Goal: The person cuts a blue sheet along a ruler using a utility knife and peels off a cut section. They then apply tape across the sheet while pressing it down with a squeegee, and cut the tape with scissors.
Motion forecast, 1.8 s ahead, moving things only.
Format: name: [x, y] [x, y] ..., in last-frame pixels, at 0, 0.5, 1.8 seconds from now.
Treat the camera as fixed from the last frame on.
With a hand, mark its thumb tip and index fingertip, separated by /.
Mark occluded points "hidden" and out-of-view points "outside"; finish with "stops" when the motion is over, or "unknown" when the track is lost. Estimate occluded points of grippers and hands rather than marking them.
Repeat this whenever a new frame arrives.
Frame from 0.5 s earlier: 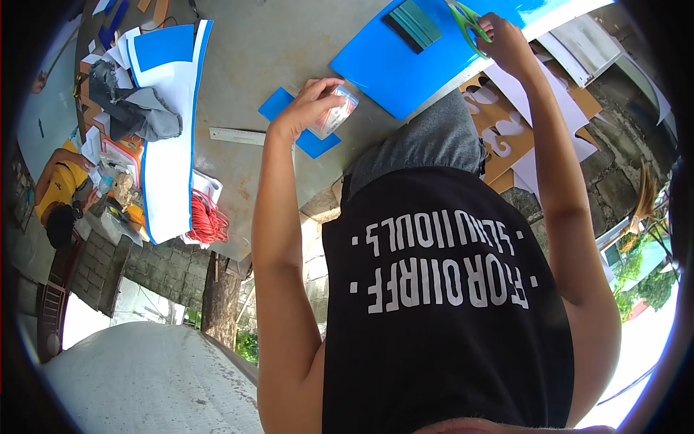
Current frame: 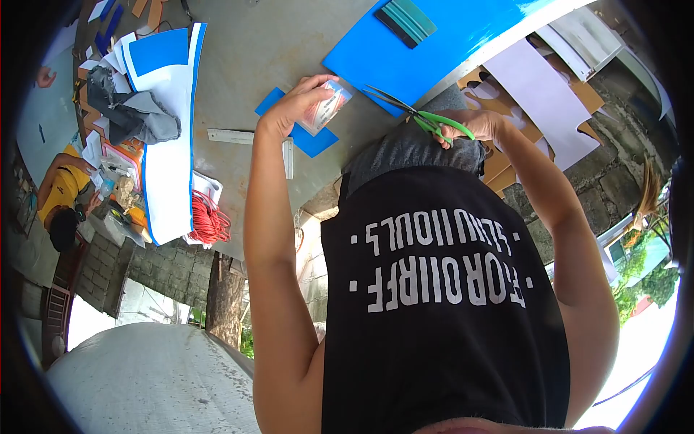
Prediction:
green-handled scissors: [422, 116] [404, 107] [396, 109]
right hand: [442, 131]/[436, 138] [425, 114]/[416, 128] [413, 114]/[410, 131]

